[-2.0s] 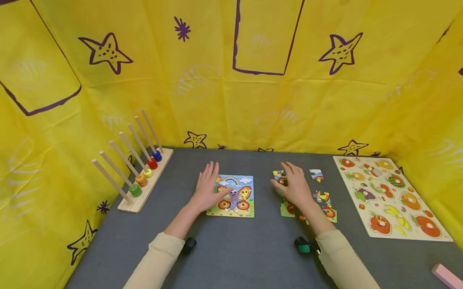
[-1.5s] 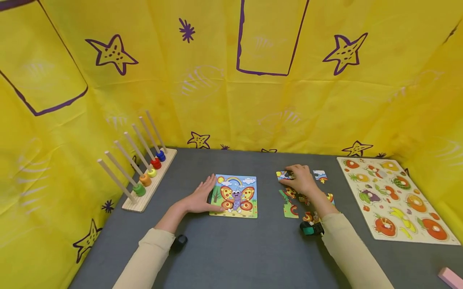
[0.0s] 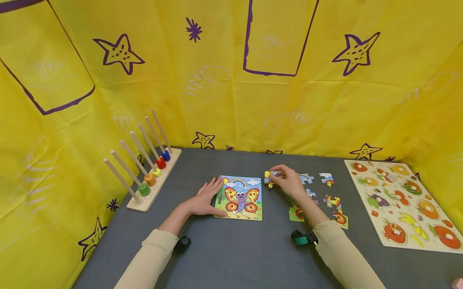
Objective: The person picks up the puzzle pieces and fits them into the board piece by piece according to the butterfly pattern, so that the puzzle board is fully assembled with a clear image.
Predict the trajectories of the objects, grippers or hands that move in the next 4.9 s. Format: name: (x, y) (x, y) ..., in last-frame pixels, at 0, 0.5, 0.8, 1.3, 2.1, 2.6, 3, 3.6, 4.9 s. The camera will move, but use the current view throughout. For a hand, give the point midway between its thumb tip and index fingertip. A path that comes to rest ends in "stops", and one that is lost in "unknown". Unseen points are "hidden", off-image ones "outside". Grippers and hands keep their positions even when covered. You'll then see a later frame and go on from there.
sun corner puzzle piece: (270, 178) (231, 182) (228, 183) stops
right hand: (268, 175) (233, 181) (227, 181) (228, 187) (226, 184) (228, 185) (229, 184) (255, 174) (305, 179)

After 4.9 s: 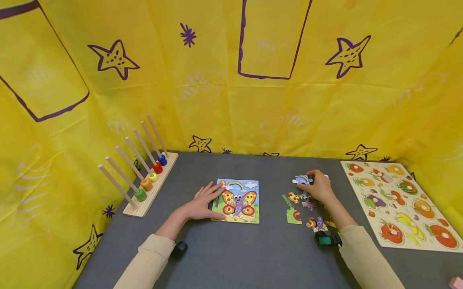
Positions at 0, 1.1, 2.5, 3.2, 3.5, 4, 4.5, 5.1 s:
rainbow puzzle piece: (302, 181) (242, 186) (236, 187) stops
left hand: (222, 203) (223, 203) (227, 203) (229, 200) (233, 200) (238, 200) stops
right hand: (302, 181) (246, 182) (237, 185) (238, 190) (238, 190) (238, 189) (274, 168) (323, 175)

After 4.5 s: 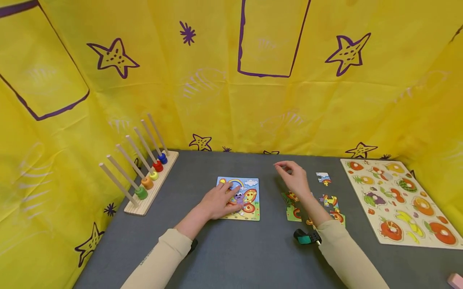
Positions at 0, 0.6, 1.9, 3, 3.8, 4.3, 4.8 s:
cloud corner puzzle piece: (323, 178) (322, 177) (261, 181) (251, 185) stops
right hand: (274, 167) (323, 173) (263, 178) (251, 182) stops

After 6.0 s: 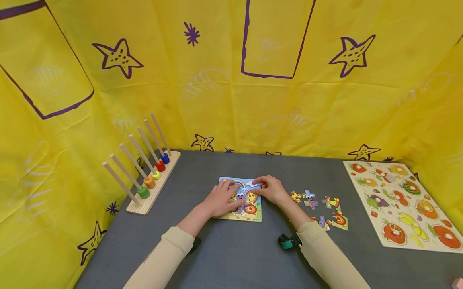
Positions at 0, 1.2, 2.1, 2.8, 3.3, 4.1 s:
green-edged wing puzzle piece: hidden (292, 198) (294, 196) (268, 193) (230, 196) (226, 195)
left hand: (241, 195) (218, 205) unknown
right hand: (250, 189) (289, 193) (298, 199) (272, 195) (237, 196) (230, 197)

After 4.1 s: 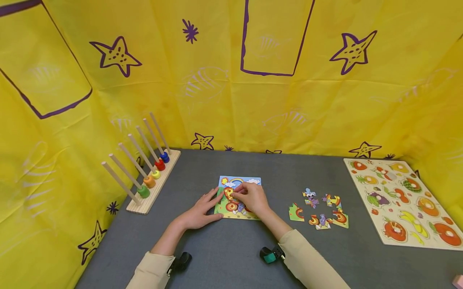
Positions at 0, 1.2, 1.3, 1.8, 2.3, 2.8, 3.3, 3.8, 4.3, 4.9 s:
butterfly face puzzle piece: (310, 197) (310, 197) (310, 197) (310, 197) (310, 197) (310, 197) (310, 195) (312, 196) (299, 191) (252, 198)
right hand: (230, 196) (230, 196) (231, 196) (228, 196) (227, 197) (245, 193) (305, 195) (310, 200) (301, 188) (255, 194)

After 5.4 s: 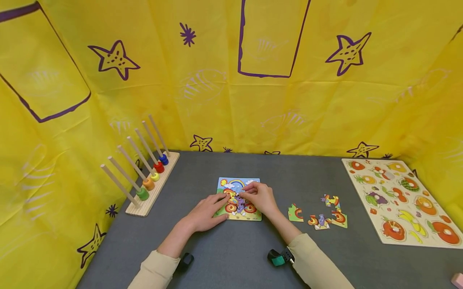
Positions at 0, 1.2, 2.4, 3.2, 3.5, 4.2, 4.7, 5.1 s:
yellow wing puzzle piece: (331, 201) (331, 201) (331, 201) (332, 199) (330, 199) (294, 194) (254, 196) (251, 196)
right hand: (239, 194) (238, 194) (240, 193) (328, 199) (332, 202) (298, 190) (260, 193) (251, 193)

